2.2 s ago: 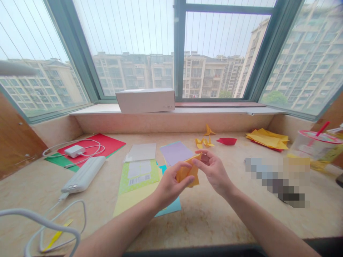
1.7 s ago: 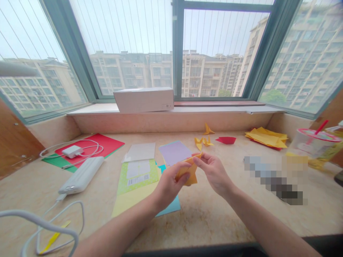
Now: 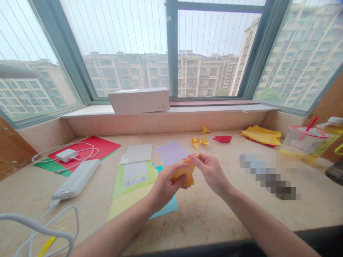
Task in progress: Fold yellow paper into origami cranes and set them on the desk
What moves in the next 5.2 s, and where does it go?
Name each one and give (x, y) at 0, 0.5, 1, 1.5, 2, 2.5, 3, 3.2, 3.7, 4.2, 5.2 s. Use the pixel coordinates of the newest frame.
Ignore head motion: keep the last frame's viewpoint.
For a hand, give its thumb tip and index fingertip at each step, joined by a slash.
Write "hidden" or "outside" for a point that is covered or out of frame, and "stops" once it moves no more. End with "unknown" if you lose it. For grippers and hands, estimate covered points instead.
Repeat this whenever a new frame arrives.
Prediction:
partly folded yellow origami paper: (186, 171) (187, 171) (186, 169) (186, 171) (185, 172) (184, 170) (183, 167) (185, 171) (186, 169) (186, 168) (179, 159)
left hand: (188, 177)/(189, 167) (188, 177)/(189, 168) (188, 175)/(186, 166) (186, 174)/(188, 168) (186, 175)/(186, 167) (185, 174)/(185, 167) (184, 170)/(173, 151) (186, 174)/(180, 157) (186, 172)/(186, 169) (183, 172)/(185, 169) (174, 160)/(172, 156)
right hand: (192, 157)/(187, 158) (196, 154)/(188, 158) (200, 151)/(190, 152) (196, 154)/(192, 154) (197, 155)/(193, 155) (197, 154)/(196, 161) (201, 154)/(185, 156) (189, 163)/(180, 167) (195, 156)/(186, 163) (199, 153)/(188, 162) (192, 161)/(188, 160)

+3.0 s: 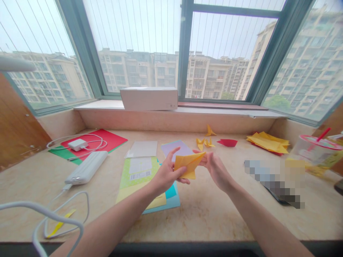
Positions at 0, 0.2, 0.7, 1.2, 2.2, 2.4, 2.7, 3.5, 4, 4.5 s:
partly folded yellow origami paper: (189, 165) (190, 169) (192, 166) (191, 166) (185, 157) (186, 160) (186, 176) (183, 172) (186, 176) (188, 175)
left hand: (189, 168)/(179, 149) (192, 171)/(186, 156) (191, 169)/(191, 167) (189, 170)/(190, 167) (180, 157)/(178, 154) (182, 160)/(179, 159) (188, 171)/(185, 166) (185, 164)/(181, 162) (182, 172)/(184, 168) (184, 190)/(185, 196)
right hand: (208, 154)/(191, 154) (195, 161)/(186, 164) (202, 155)/(192, 161) (206, 152)/(194, 160) (198, 160)/(193, 158) (198, 160)/(195, 165) (195, 168)/(193, 171) (197, 163)/(193, 159) (193, 179)/(189, 181) (195, 181)/(194, 185)

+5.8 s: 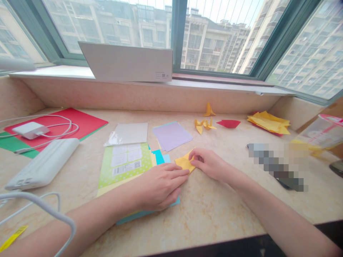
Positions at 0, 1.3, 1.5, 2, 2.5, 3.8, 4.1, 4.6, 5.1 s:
partly folded yellow origami paper: (185, 162) (191, 169) (189, 168) (198, 178) (198, 178) (195, 179) stops
left hand: (181, 191)/(194, 182) (182, 190)/(182, 179) (184, 192)/(185, 187) (185, 197)/(192, 186) (187, 201)/(194, 185) (177, 193)/(192, 199) (174, 194)/(192, 198) (175, 193)/(195, 197) (177, 192)/(196, 196)
right hand: (193, 162)/(190, 162) (200, 189)/(196, 187) (191, 182)/(191, 187) (195, 171)/(193, 163) (196, 168)/(192, 160) (195, 186)/(200, 192) stops

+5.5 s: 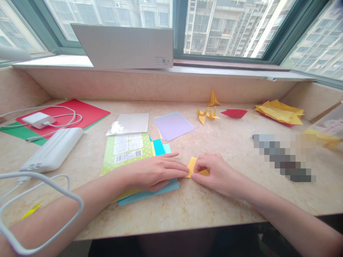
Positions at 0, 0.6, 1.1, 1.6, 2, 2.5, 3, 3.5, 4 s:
partly folded yellow origami paper: (194, 168) (196, 169) (198, 169) (199, 169) (194, 166) (201, 171) (202, 161) (204, 163) (203, 164)
left hand: (173, 178)/(192, 181) (173, 180)/(188, 185) (173, 181)/(193, 184) (173, 187)/(193, 185) (189, 197)/(199, 185) (197, 207)/(199, 191) (198, 169)/(198, 164) (193, 168)/(202, 157) (193, 167)/(198, 155)
right hand: (193, 174)/(198, 180) (199, 172)/(203, 179) (204, 170)/(200, 162) (227, 180)/(200, 173) (206, 172)/(196, 172) (193, 163)/(186, 153) (201, 149)/(196, 149) (204, 153)/(198, 151) (202, 154)/(195, 158)

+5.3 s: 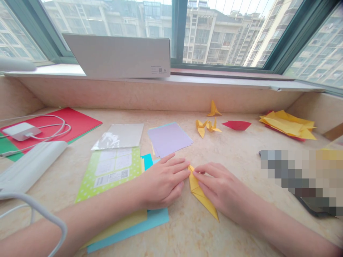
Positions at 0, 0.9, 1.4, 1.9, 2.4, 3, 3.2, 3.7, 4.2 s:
left hand: (183, 184)/(195, 177) (183, 192)/(203, 179) (186, 201)/(205, 186) (185, 205)/(207, 192) unknown
right hand: (202, 182)/(191, 181) (218, 192)/(198, 194) (217, 188)/(206, 198) (210, 192)/(203, 193) (203, 181)/(204, 185) (203, 179)/(203, 177) (203, 178)/(205, 177) (209, 181)/(201, 180) (218, 190)/(199, 184)

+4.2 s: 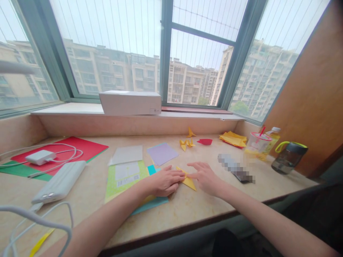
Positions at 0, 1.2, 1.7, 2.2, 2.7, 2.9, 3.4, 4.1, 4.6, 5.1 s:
partly folded yellow origami paper: (188, 181) (187, 180) (189, 183) (181, 176) (181, 174) (185, 165) (172, 151) (172, 157) stops
right hand: (197, 178)/(186, 177) (195, 179)/(189, 182) (194, 182)/(184, 182) (178, 181)/(185, 179) (188, 179)/(186, 181) (191, 166)/(184, 161) (177, 162)/(168, 161) (176, 157)/(175, 153) (174, 160)/(170, 157) (174, 162)/(169, 158)

